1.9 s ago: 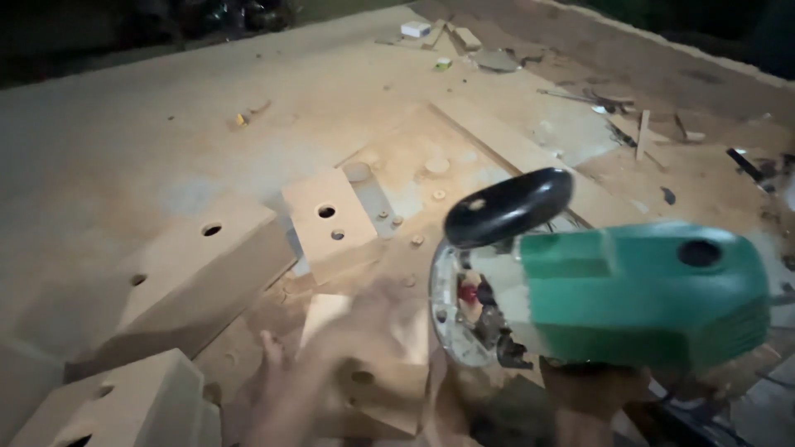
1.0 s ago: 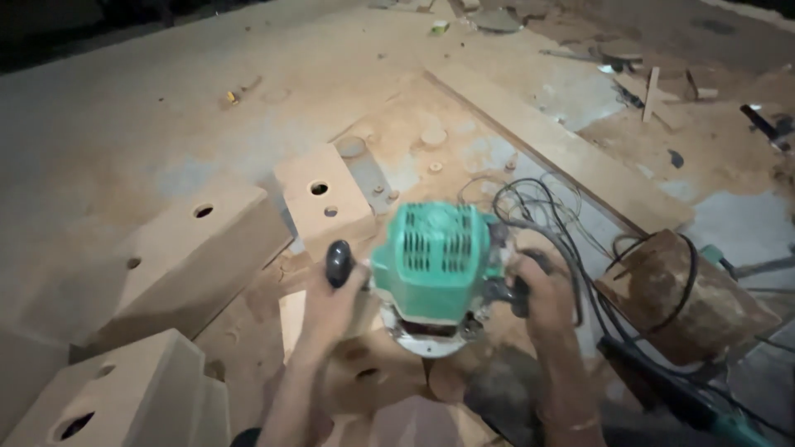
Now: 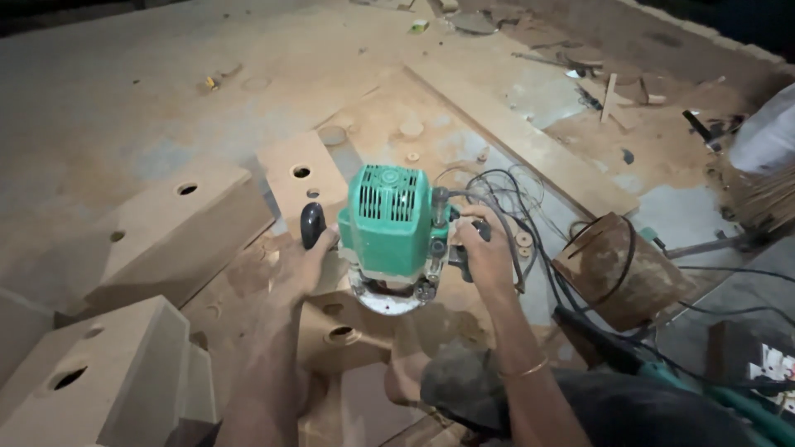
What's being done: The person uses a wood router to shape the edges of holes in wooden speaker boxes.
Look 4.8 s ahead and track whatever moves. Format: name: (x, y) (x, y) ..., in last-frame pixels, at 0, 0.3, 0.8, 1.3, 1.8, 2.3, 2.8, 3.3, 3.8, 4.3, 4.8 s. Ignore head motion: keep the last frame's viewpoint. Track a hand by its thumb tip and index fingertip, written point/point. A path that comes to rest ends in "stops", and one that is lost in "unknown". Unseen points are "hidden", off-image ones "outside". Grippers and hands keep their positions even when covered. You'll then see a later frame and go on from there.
left hand: (337, 233)/(327, 245) (332, 232)/(326, 248) (332, 231)/(323, 245) (331, 230)/(321, 244) (328, 227)/(319, 242) (332, 233)/(325, 237) (327, 232)/(326, 242) (327, 229)/(327, 240) (328, 227)/(325, 238) (325, 223)/(326, 236) (326, 216)/(328, 231)
right hand: (462, 225)/(460, 216) (462, 227)/(459, 216) (461, 231)/(458, 220) (462, 230)/(460, 219) (459, 223)/(456, 229) (458, 222)/(453, 230) (459, 226)/(454, 227) (458, 226)/(453, 226) (459, 227)/(453, 225) (457, 220)/(451, 216) (457, 210)/(452, 206)

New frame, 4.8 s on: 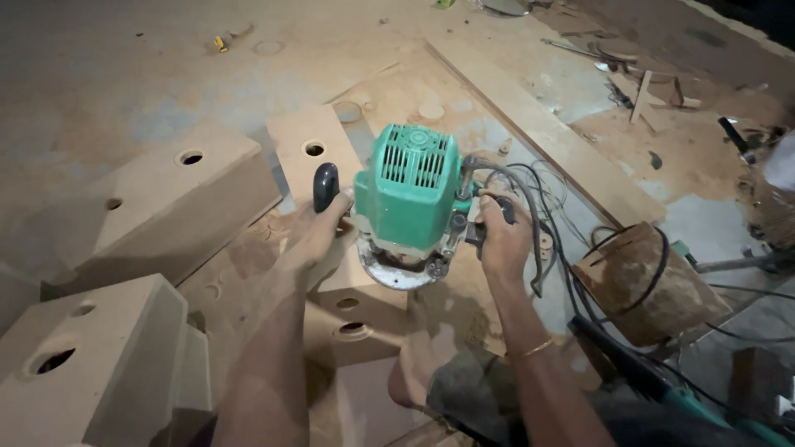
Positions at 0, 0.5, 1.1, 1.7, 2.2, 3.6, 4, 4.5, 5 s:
green wood router: (411, 202) (414, 196) (411, 192) (410, 189) (411, 190) (757, 229) (710, 226) (492, 219) (417, 246)
wooden speaker box: (352, 302) (352, 302) (352, 302) (352, 302) (352, 302) (422, 273) (343, 294) (313, 280) (313, 280)
left hand: (347, 194)/(346, 211) (350, 189)/(342, 221) (349, 186)/(340, 226) (349, 182)/(340, 223) (349, 180)/(340, 223) (415, 292)/(397, 205) (392, 304)/(410, 233) (447, 175)/(419, 133) (365, 221)/(355, 216)
right hand: (486, 199)/(480, 195) (489, 193)/(486, 203) (487, 188)/(487, 196) (487, 185)/(487, 198) (488, 185)/(490, 196) (737, 210)/(712, 195) (743, 242)/(712, 217) (559, 255)/(551, 254) (480, 247)/(477, 251)

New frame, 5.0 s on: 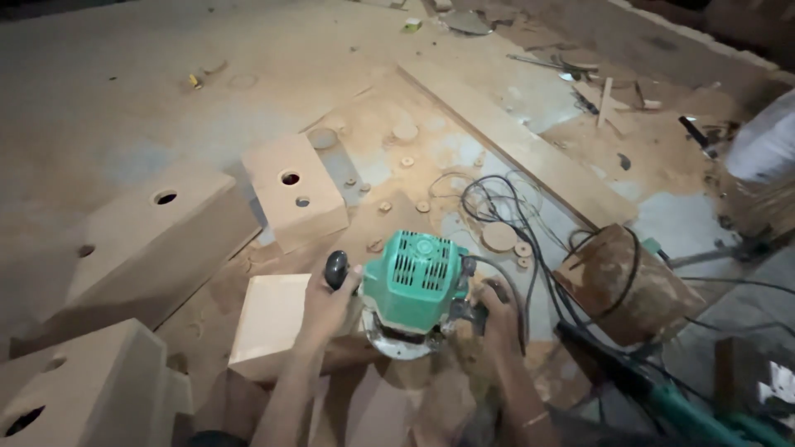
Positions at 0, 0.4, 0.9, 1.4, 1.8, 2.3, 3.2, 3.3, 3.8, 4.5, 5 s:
green wood router: (414, 291) (404, 275) (403, 271) (401, 266) (400, 268) (400, 267) (399, 263) (399, 259) (399, 254) stops
left hand: (358, 270)/(346, 263) (348, 264)/(343, 274) (348, 264)/(341, 270) (348, 260)/(343, 266) (345, 261)/(331, 273) (346, 261)/(328, 276) (343, 257)/(328, 264) (343, 253)/(326, 270) (337, 250)/(323, 273) (340, 244)/(322, 282) (338, 244)/(327, 281)
right hand: (477, 287)/(474, 291) (472, 265)/(467, 266) (469, 256)/(465, 250) (468, 257)/(466, 249) (469, 261)/(465, 252) (471, 265)/(466, 254) (471, 257)/(467, 272) (474, 256)/(470, 273) (475, 251)/(475, 261) (478, 247)/(476, 260) (479, 246)/(479, 260)

